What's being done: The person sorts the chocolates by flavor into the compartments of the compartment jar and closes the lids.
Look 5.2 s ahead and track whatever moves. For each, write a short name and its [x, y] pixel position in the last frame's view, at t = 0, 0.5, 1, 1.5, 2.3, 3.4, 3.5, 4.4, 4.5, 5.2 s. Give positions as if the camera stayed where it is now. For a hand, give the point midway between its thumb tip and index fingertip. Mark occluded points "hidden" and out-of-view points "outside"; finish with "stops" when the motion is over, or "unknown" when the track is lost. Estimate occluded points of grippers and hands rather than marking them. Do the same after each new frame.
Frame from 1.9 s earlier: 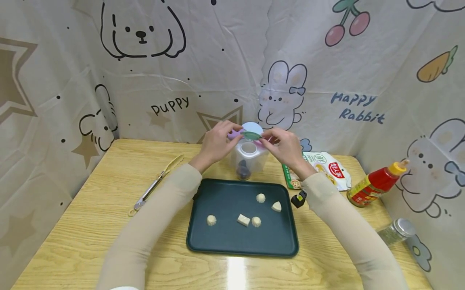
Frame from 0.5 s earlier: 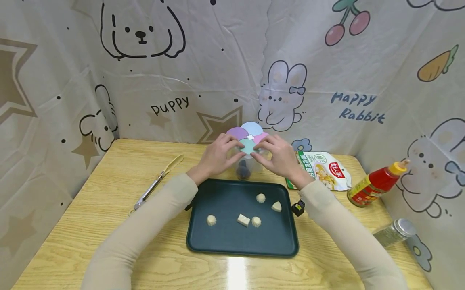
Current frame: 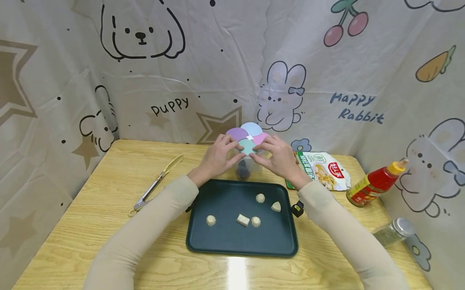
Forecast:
left hand: [243, 153] [243, 154] [252, 152] [246, 150] [236, 142] [243, 149] [243, 148] [241, 148] [241, 148] [214, 160]
right hand: [252, 153] [252, 154] [258, 141] [258, 145] [256, 152] [252, 153] [252, 151] [260, 140] stops

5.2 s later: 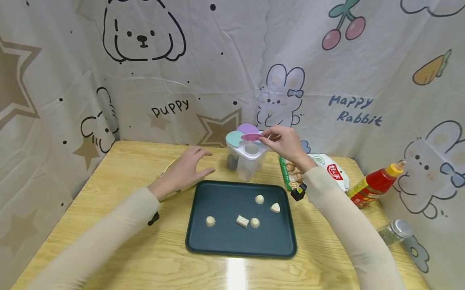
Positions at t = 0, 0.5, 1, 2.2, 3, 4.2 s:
metal tongs with yellow tips: [167, 183] [167, 183] [167, 185] [166, 175] [172, 203] [177, 213]
left hand: [214, 161] [169, 179] [164, 186] [165, 175] [171, 203] [179, 211]

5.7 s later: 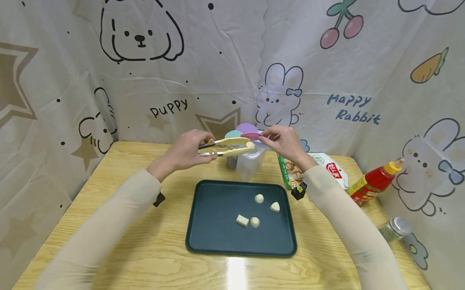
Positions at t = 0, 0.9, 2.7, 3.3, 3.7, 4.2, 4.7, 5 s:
metal tongs with yellow tips: [217, 148] [204, 169] [208, 215] [210, 185] [215, 163] [217, 149] [218, 149] [217, 153]
round white chocolate: [250, 145] [244, 171] [244, 171] [244, 171] [244, 171] [244, 171] hidden hidden
rectangular white chocolate: [243, 220] [243, 220] [242, 219] [244, 187] [250, 162] [248, 145] hidden hidden
left hand: [215, 150] [203, 171] [210, 212] [210, 186] [214, 165] [215, 151] [217, 150] [215, 155]

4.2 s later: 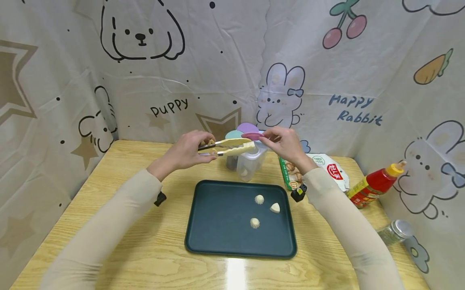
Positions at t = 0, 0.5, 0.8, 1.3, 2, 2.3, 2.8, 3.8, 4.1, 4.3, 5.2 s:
metal tongs with yellow tips: [217, 149] [218, 149] [217, 153] [214, 182] [219, 211] [221, 217] [222, 216] [214, 167] [216, 153] [218, 149] [214, 152]
round white chocolate: [255, 222] [255, 222] [255, 222] [255, 222] [255, 222] [255, 221] [255, 221] [250, 165] [251, 150] [251, 146] hidden
left hand: [215, 151] [217, 150] [215, 155] [213, 183] [220, 210] [222, 214] [223, 214] [214, 168] [215, 155] [216, 151] [212, 155]

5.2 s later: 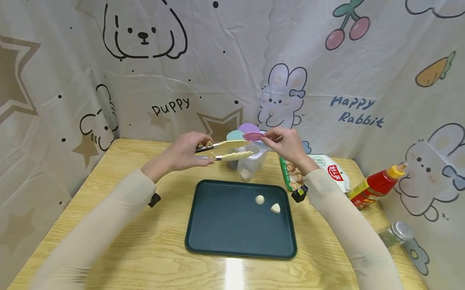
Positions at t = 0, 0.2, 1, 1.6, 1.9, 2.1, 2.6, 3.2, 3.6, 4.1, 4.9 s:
metal tongs with yellow tips: [215, 152] [213, 165] [226, 194] [231, 194] [230, 194] [228, 191] [224, 192] [220, 171] [219, 153] [220, 149] [217, 159]
shell-shaped white chocolate: [259, 200] [259, 200] [259, 200] [260, 198] [259, 198] [258, 195] [255, 195] [255, 171] [254, 150] [254, 146] hidden
left hand: [213, 154] [213, 165] [226, 192] [231, 193] [231, 192] [229, 190] [225, 191] [219, 172] [217, 155] [219, 151] [215, 160]

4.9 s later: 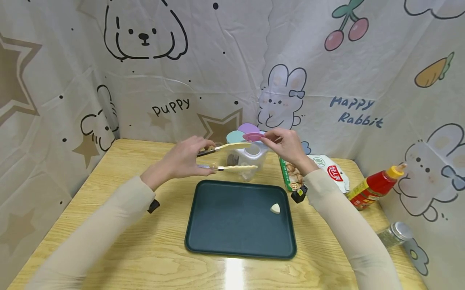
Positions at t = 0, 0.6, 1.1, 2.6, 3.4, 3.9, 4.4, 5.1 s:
metal tongs with yellow tips: [217, 159] [228, 190] [242, 199] [227, 187] [220, 151] [219, 150] [201, 162] [176, 168]
triangular white chocolate: [275, 209] [275, 209] [275, 209] [258, 190] [254, 147] hidden hidden hidden
left hand: [215, 160] [229, 188] [242, 197] [227, 186] [219, 152] [218, 151] [200, 162] [177, 168]

